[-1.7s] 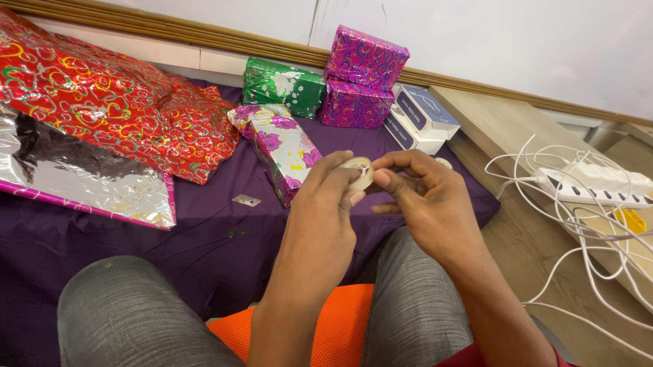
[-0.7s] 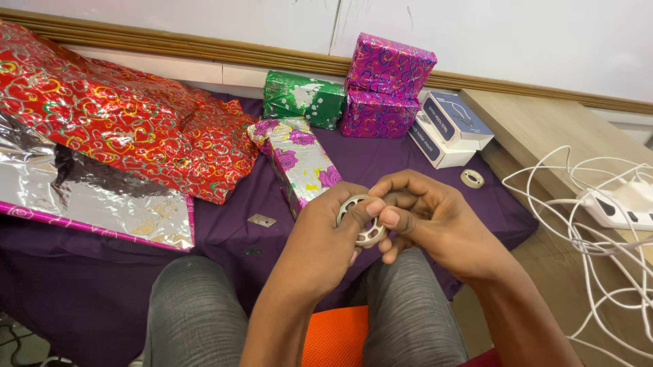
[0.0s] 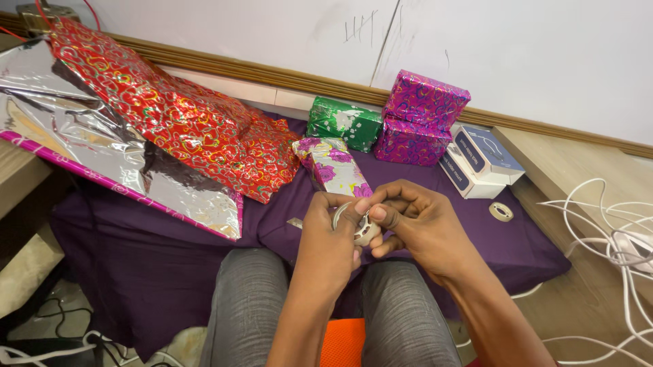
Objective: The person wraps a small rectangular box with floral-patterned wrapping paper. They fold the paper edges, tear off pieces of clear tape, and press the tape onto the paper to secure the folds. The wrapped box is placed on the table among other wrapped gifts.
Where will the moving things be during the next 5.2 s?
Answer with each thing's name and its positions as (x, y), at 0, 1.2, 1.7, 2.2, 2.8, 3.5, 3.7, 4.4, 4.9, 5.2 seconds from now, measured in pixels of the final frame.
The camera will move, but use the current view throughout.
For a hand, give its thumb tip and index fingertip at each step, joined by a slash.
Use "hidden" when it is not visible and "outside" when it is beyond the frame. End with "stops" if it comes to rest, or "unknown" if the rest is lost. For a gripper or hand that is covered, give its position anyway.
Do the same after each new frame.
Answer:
clear tape roll with white spoked core: (355, 222) (363, 217) (377, 224) (382, 222) (410, 214) (429, 177) (431, 169) (439, 156) (441, 165) (443, 175)
left hand: (364, 199)/(356, 207) (374, 193)/(351, 191) (389, 199)/(378, 206) (394, 195)/(379, 202) (404, 202)/(407, 205) (442, 189)/(424, 148) (450, 181)/(419, 140) (455, 169)/(428, 149) (466, 176)/(428, 144) (463, 165)/(424, 133)
right hand: (375, 207)/(368, 206) (379, 228)/(370, 196) (386, 225)/(373, 201) (423, 225)/(396, 204) (426, 219)/(420, 196) (467, 187)/(451, 160) (458, 183)/(453, 159) (475, 177)/(461, 174) (473, 176)/(464, 165) (474, 176)/(468, 169)

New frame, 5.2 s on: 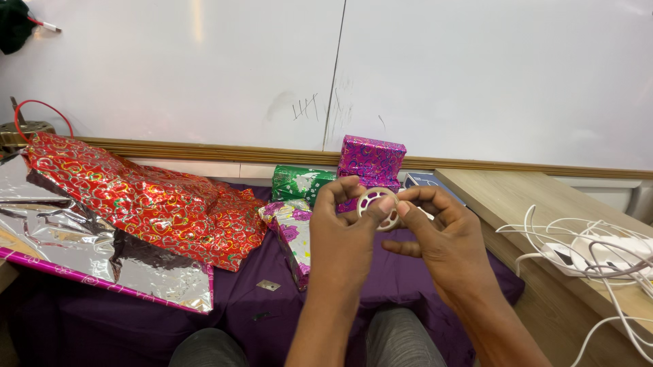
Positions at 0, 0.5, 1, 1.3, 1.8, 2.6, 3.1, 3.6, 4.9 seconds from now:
clear tape roll with white spoked core: (377, 208) (357, 204) (372, 212) (370, 205) (353, 203) (359, 233) (364, 244) (356, 242) (361, 225)
left hand: (387, 199)/(358, 177) (353, 179)/(354, 190) (365, 186)/(364, 196) (364, 187)/(362, 184) (348, 193)/(346, 188) (356, 212)/(353, 215) (366, 222)/(364, 226) (353, 218)/(354, 225) (373, 225)/(360, 206)
right hand: (400, 205)/(398, 201) (379, 217)/(374, 201) (394, 210)/(386, 196) (393, 213)/(387, 191) (370, 232)/(374, 192) (385, 232)/(376, 219) (387, 236)/(388, 235) (378, 256)/(388, 246) (397, 232)/(397, 222)

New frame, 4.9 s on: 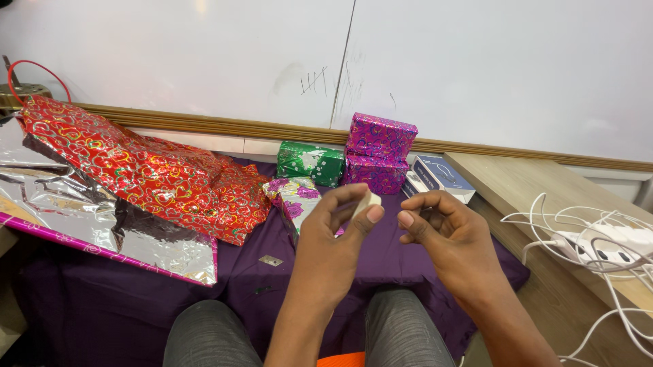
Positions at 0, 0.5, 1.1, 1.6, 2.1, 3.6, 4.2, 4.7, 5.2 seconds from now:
clear tape roll with white spoked core: (365, 210) (347, 110) (350, 117) (334, 181) (353, 206) (334, 210) (333, 210) (337, 216) (350, 216)
left hand: (379, 210)/(365, 191) (371, 132)/(332, 75) (383, 131)/(333, 89) (370, 169)/(341, 156) (354, 171)/(357, 180) (321, 179)/(335, 185) (314, 179)/(333, 184) (327, 187)/(341, 190) (344, 174)/(348, 183)
right hand: (402, 218)/(402, 209) (421, 125)/(386, 143) (401, 136)/(380, 113) (405, 178)/(397, 170) (376, 192)/(370, 182) (352, 213)/(350, 202) (352, 214)/(351, 203) (357, 211)/(354, 211) (369, 203)/(367, 209)

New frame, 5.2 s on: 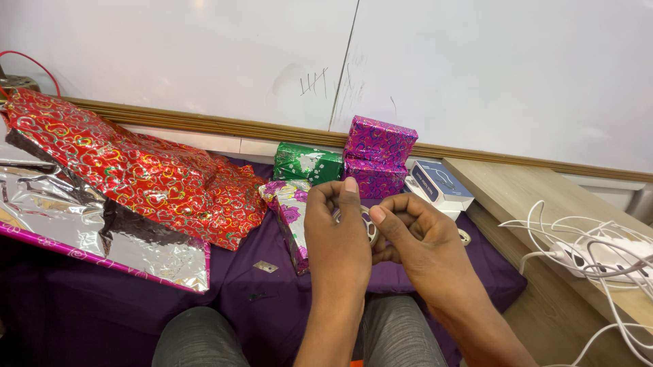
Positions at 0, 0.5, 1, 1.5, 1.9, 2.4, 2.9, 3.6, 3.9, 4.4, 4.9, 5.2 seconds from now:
clear tape roll with white spoked core: (356, 225) (373, 240) (360, 256) (349, 258) (348, 268) (352, 271) (347, 265) (347, 266) (350, 260) (358, 264) stops
left hand: (351, 182)/(354, 190) (371, 183)/(368, 205) (337, 197)/(344, 202) (314, 203)/(329, 203) (308, 219)/(326, 214) (328, 214)/(345, 216) (317, 213)/(335, 211) (314, 213)/(332, 211) (319, 206)/(335, 205) (330, 211)/(346, 209) (327, 208)/(343, 209) (333, 210)/(350, 212)
right hand: (376, 213)/(372, 219) (379, 218)/(367, 220) (366, 237)/(368, 238) (358, 241)/(360, 240) (355, 249)/(359, 247) (359, 252)/(360, 250) (357, 248)/(359, 258) (355, 248)/(358, 247) (362, 243)/(366, 252) (370, 244)/(372, 245) (374, 242)/(373, 255) (375, 242)/(378, 244)

